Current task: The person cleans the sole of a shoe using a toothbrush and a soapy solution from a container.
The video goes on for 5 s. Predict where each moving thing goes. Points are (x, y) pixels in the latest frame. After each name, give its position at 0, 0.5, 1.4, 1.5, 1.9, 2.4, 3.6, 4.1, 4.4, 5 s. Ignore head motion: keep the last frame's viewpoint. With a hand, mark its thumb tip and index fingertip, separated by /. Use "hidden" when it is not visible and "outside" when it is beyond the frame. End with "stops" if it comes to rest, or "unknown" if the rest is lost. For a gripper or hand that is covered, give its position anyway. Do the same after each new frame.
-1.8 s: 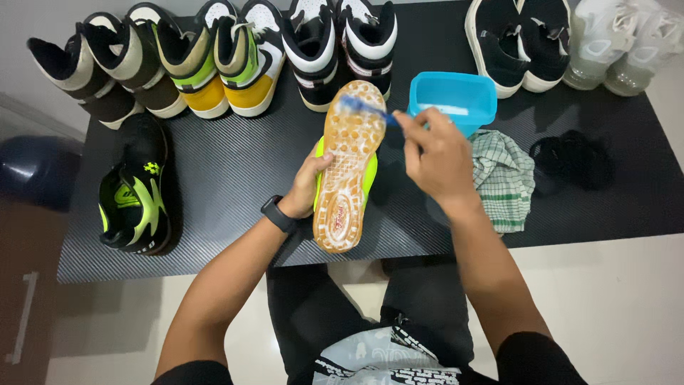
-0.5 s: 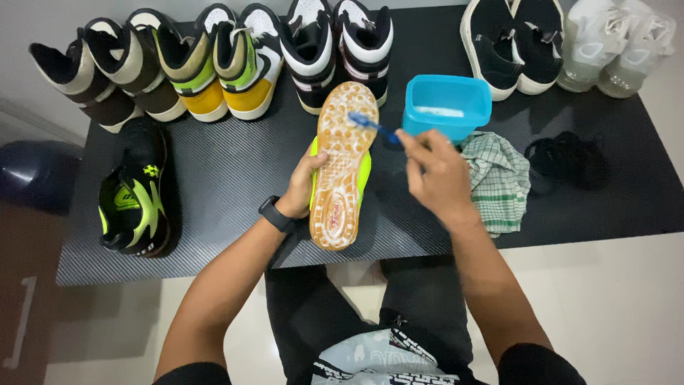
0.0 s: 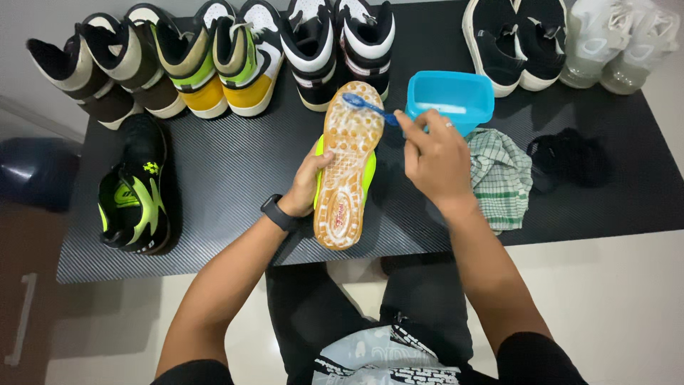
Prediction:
blue toothbrush: (383, 112) (395, 129) (406, 142) (398, 146) (377, 142) (360, 156) (371, 159) (359, 180) (359, 187) (360, 199)
left hand: (334, 158)/(345, 135) (332, 158)/(342, 135) (331, 157)/(342, 137) (332, 157)/(343, 137) (329, 156)/(339, 137) (314, 145)/(346, 134) (310, 142)/(345, 131) (307, 140)/(345, 130) (309, 138)/(342, 128) (323, 143)/(332, 127)
right hand: (413, 138)/(396, 124) (424, 155)/(408, 140) (432, 170)/(418, 153) (423, 169)/(409, 152) (406, 168)/(391, 150) (390, 176)/(372, 160) (400, 178)/(383, 166) (392, 190)/(371, 182) (392, 199)/(371, 186) (398, 207)/(373, 192)

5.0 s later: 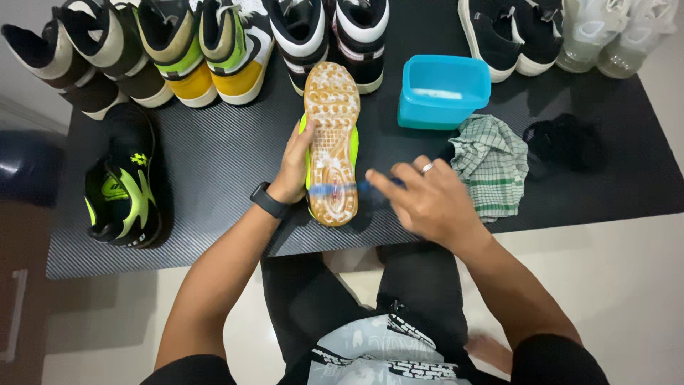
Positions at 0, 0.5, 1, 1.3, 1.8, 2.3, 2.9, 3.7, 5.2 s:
blue toothbrush: (355, 186) (364, 208) (384, 192) (381, 176) (366, 165) (368, 198) (373, 179) (377, 138) (384, 77)
left hand: (316, 129)/(326, 112) (309, 121)/(321, 111) (308, 126)/(318, 116) (313, 127)/(322, 115) (319, 129)/(326, 107) (317, 128)/(325, 109) (315, 129)/(323, 111) (322, 141)/(334, 119) (332, 154)/(338, 121)
right hand: (393, 194)/(367, 179) (396, 209)/(372, 202) (411, 200)/(393, 190) (405, 187)/(389, 178) (398, 179)/(378, 168) (398, 201)/(378, 196) (399, 189)/(384, 180) (407, 157)/(390, 143) (416, 106)/(398, 89)

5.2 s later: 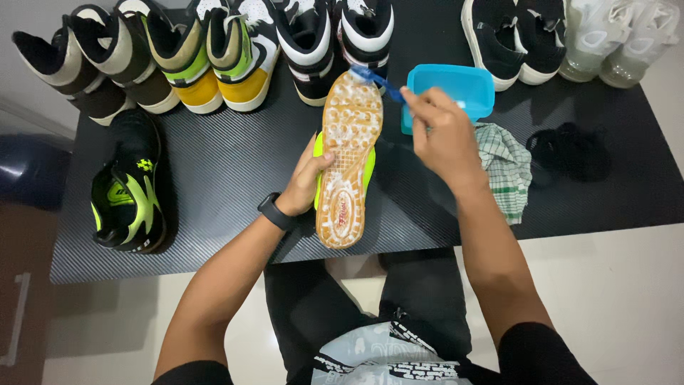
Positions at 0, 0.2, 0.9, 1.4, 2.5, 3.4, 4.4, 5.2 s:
blue toothbrush: (388, 87) (387, 88) (385, 88) (368, 111) (372, 144) (402, 125) (378, 115) (404, 112)
right hand: (420, 115)/(403, 99) (419, 116)/(403, 100) (418, 113)/(401, 100) (402, 129)/(382, 121) (406, 154)/(384, 145) (428, 150)/(415, 133) (409, 138)/(390, 124) (429, 137)/(418, 119)

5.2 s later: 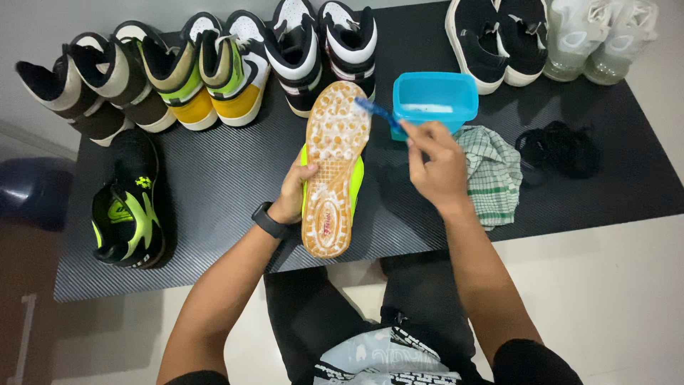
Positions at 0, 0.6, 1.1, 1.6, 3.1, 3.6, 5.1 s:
blue toothbrush: (390, 119) (374, 105) (390, 106) (391, 111) (376, 97) (357, 121) (363, 180)
left hand: (318, 169)/(328, 140) (326, 177)/(338, 148) (321, 177)/(332, 147) (311, 169)/(327, 146) (326, 177)/(332, 142) (324, 177)/(331, 140) (308, 151)/(317, 130)
right hand: (416, 142)/(403, 125) (405, 129)/(387, 114) (417, 128)/(402, 114) (416, 138)/(403, 121) (409, 122)/(389, 111) (392, 134)/(373, 125) (394, 195)/(374, 186)

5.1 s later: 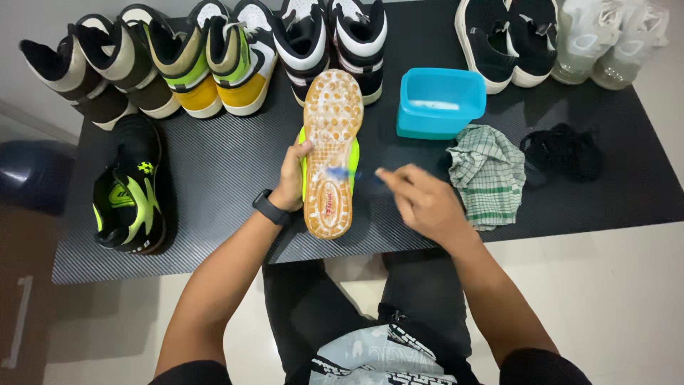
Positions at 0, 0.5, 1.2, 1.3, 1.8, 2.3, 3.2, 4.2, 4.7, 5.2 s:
blue toothbrush: (368, 175) (372, 168) (372, 208) (372, 208) (362, 210) (358, 192) (346, 193) (355, 146) (354, 165) (362, 169)
left hand: (313, 144)/(323, 124) (312, 145)/(321, 123) (312, 144)/(321, 128) (312, 143)/(321, 127) (313, 145)/(322, 126) (314, 143)/(319, 121) (314, 147)/(322, 124) (300, 141)/(336, 126) stops
right hand: (399, 191)/(379, 181) (402, 184)/(380, 173) (399, 211)/(380, 206) (398, 211)/(380, 207) (388, 215)/(369, 212) (385, 199)/(365, 195) (373, 198)/(350, 193) (385, 158)/(365, 151) (383, 173)/(362, 169) (392, 176)/(370, 172)

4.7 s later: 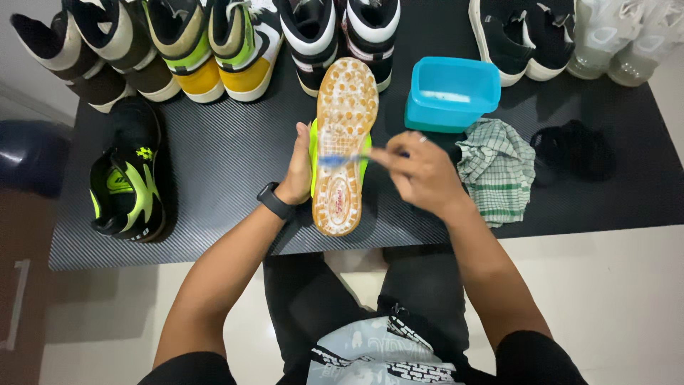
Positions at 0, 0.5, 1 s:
blue toothbrush: (361, 157) (369, 162) (384, 148)
left hand: (306, 133)/(344, 117) (306, 130)/(343, 117) (325, 139)/(335, 113)
right hand: (391, 166)/(370, 161) (400, 170)/(378, 165) (414, 160)/(393, 153)

